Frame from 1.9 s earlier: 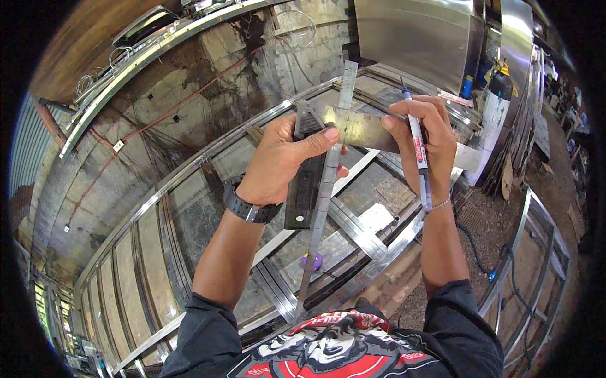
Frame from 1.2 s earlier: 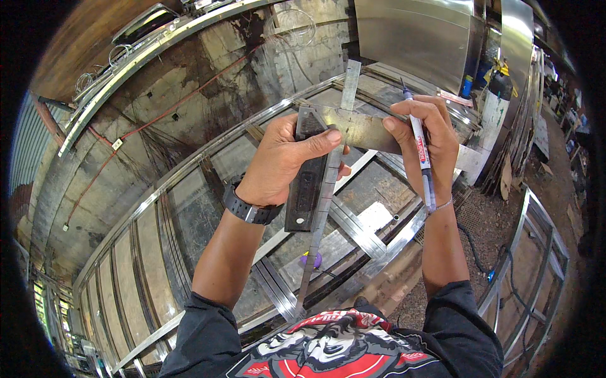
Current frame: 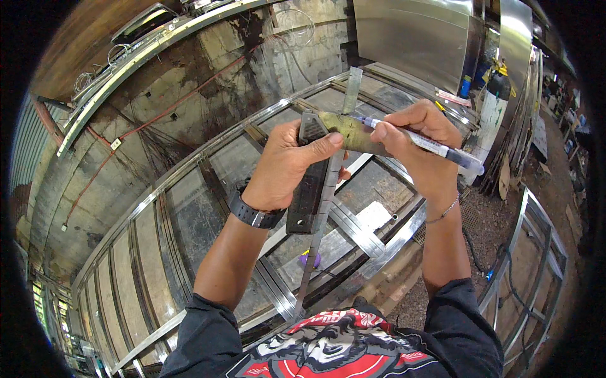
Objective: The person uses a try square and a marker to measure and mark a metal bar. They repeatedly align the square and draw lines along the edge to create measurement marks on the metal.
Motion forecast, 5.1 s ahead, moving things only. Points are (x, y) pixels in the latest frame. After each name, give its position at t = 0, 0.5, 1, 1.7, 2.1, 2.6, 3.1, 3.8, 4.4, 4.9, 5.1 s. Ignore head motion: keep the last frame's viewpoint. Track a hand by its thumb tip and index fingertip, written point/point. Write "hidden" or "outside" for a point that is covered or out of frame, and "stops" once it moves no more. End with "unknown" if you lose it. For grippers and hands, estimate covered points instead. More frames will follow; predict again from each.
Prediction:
steel try square with black handle: (360, 136) (363, 139) (368, 123) (368, 121) (371, 125) (368, 126) (369, 126) (373, 114) (373, 109) stops
white and blue marker pen: (422, 143) (417, 159) (426, 149) (431, 149) (446, 125) (440, 125) (461, 138) (431, 137) (435, 131) stops
left hand: (343, 133)/(344, 136) (342, 138)/(344, 139) (343, 120)/(346, 127) (344, 116)/(345, 123) (350, 118)/(352, 124) (348, 121)/(352, 125) (345, 119)/(347, 125) (348, 108)/(352, 115) (350, 100)/(355, 107) stops
right hand: (376, 127)/(388, 125) (382, 135)/(396, 114) (389, 114)/(405, 100) (396, 111)/(411, 99) (400, 106)/(409, 108) (386, 107)/(395, 107) (419, 110)/(422, 99) (394, 103)/(402, 81) (398, 98)/(406, 75) stops

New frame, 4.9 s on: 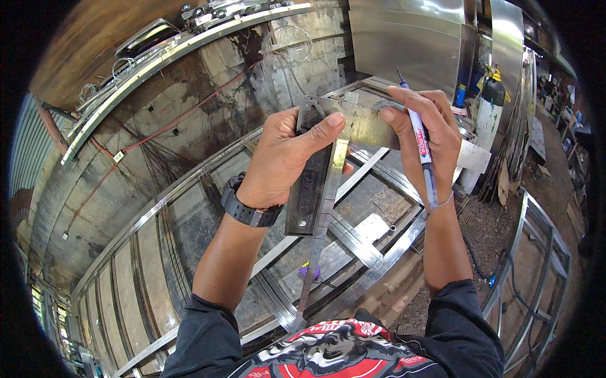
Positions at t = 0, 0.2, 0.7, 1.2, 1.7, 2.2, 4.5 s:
steel try square with black handle: (362, 124) (362, 123) (363, 125) (361, 129) (349, 165) (335, 210) (248, 244)
flat metal strip with marked lines: (328, 202) (328, 202) (329, 203) (327, 205) (318, 231) (303, 291) hidden
white and blue marker pen: (421, 142) (422, 141) (434, 132) (425, 134) (422, 183) (403, 220) (318, 238)
left hand: (339, 116)/(344, 124) (340, 115)/(344, 125) (342, 117)/(347, 125) (342, 116)/(347, 125) (330, 161)/(330, 171) (306, 253)/(313, 235) unknown
right hand: (384, 113)/(392, 90) (385, 111)/(393, 88) (393, 115)/(404, 108) (382, 120)/(394, 115) (386, 160)/(395, 139) (368, 205)/(376, 197) (281, 240)/(288, 232)

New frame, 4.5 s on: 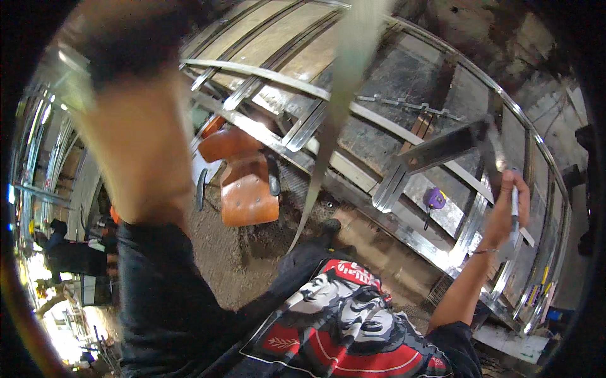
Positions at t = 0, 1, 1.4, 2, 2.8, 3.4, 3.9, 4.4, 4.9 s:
steel try square with black handle: (490, 142) (451, 126) (453, 115) (455, 88) (481, 76) (489, 77) (492, 84) (495, 97) (487, 112)
flat metal strip with marked lines: hidden (414, 139) (418, 131) (430, 113) (446, 106) (456, 106) (457, 113) (454, 116) (449, 124)
white and blue marker pen: (515, 210) (484, 165) (471, 126) (480, 104) (502, 95) (509, 98) (513, 105) (579, 116) (550, 106)
right hand: (509, 176)/(510, 178) (467, 133)/(477, 134) (450, 109)/(461, 105) (458, 83)/(469, 85) (480, 75)/(494, 77) (488, 76)/(500, 76) (493, 83)/(504, 82) unknown

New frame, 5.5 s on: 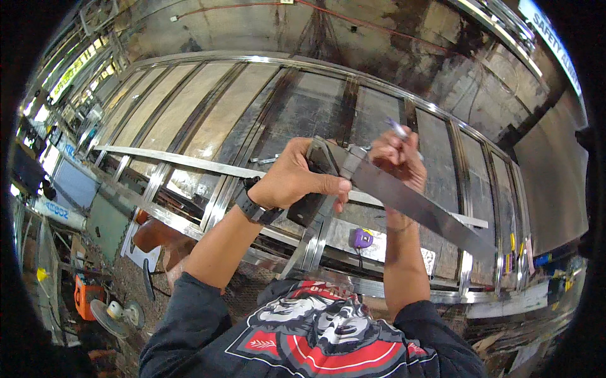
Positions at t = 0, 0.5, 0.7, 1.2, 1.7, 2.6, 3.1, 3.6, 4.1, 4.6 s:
steel try square with black handle: (369, 179) (370, 174) (372, 175) (372, 175) (372, 174) (373, 176) (362, 186) (362, 193) stops
white and blue marker pen: (404, 138) (401, 134) (397, 134) (396, 133) (398, 135) (407, 147) (397, 159) (391, 164) stops
left hand: (348, 190)/(346, 179) (349, 181)/(347, 174) (349, 181)/(350, 171) (351, 182)/(346, 174) (350, 183)/(346, 173) (349, 177)/(347, 168) (342, 189)/(337, 179) (340, 187)/(333, 181) (341, 187)/(332, 179) (340, 196)/(334, 188)
right hand: (424, 139)/(410, 131) (406, 130)/(385, 128) (403, 129)/(382, 129) (400, 128)/(380, 130) (401, 128)/(384, 132) (429, 150)/(424, 147) (417, 156)/(413, 156) (412, 162)/(405, 163) (409, 163)/(404, 164) (409, 166)/(404, 166)

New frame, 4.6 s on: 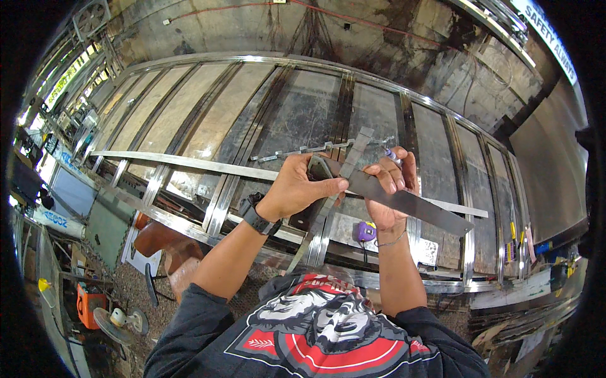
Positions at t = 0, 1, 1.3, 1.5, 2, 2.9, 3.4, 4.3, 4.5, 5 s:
steel try square with black handle: (365, 186) (368, 186) (369, 187) (368, 187) (367, 188) (367, 187) (367, 188) (366, 187) (365, 183) (353, 166)
flat metal strip with marked lines: (324, 208) (323, 208) (326, 209) (325, 208) (325, 209) (324, 210) (324, 210) (324, 209) (323, 206) (316, 192)
white and blue marker pen: (394, 157) (395, 154) (393, 157) (384, 151) (382, 150) (384, 156) (382, 153) (385, 156) (399, 164) (396, 243)
left hand: (346, 186)/(339, 179) (348, 182)/(339, 179) (349, 183)/(339, 180) (349, 183)/(339, 180) (348, 184)/(340, 181) (344, 185)/(342, 177) (348, 184)/(339, 180) (346, 184)/(339, 179) (344, 180)/(336, 177) (335, 165)/(327, 164)
right hand: (411, 155)/(408, 155) (416, 154)/(402, 144) (398, 154)/(378, 148) (384, 149)/(363, 151) (376, 148)/(360, 150) (385, 152)/(368, 155) (379, 149)/(360, 153) (388, 152)/(369, 154) (392, 160)/(377, 156) (374, 219)/(382, 206)

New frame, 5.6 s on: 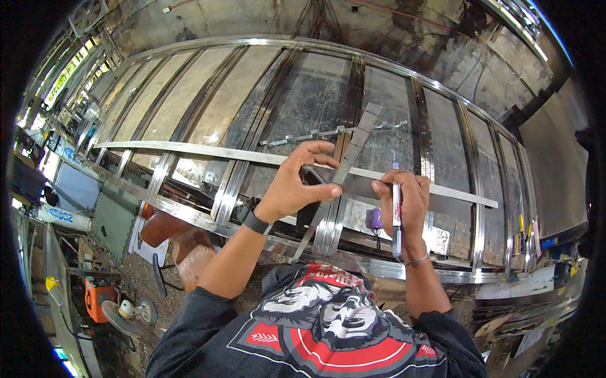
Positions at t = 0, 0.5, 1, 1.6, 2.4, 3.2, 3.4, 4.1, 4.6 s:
steel try square with black handle: (358, 187) (356, 192) (357, 187) (358, 139) (371, 102) (374, 140) (373, 139) (372, 140) (379, 146)
flat metal strip with marked lines: (337, 181) (338, 188) (337, 181) (333, 155) (338, 138) (345, 161) (345, 161) (344, 159) (352, 160)
white and blue marker pen: (397, 208) (403, 220) (402, 213) (406, 162) (409, 119) (405, 155) (404, 154) (427, 142) (434, 111)
left hand: (340, 192)/(330, 149) (332, 204)/(330, 195) (336, 195)/(332, 192) (341, 151)/(337, 145) (355, 112)/(350, 111) (358, 145)/(355, 143) (358, 145)/(355, 142) (355, 146)/(351, 144) (362, 152)/(357, 151)
right hand: (376, 183)/(387, 181) (379, 195)/(391, 193) (378, 189)/(390, 184) (381, 140)/(392, 134) (387, 105)/(397, 100) (387, 140)/(397, 135) (388, 140)/(397, 135) (409, 125)/(407, 121) (418, 110)/(413, 115)

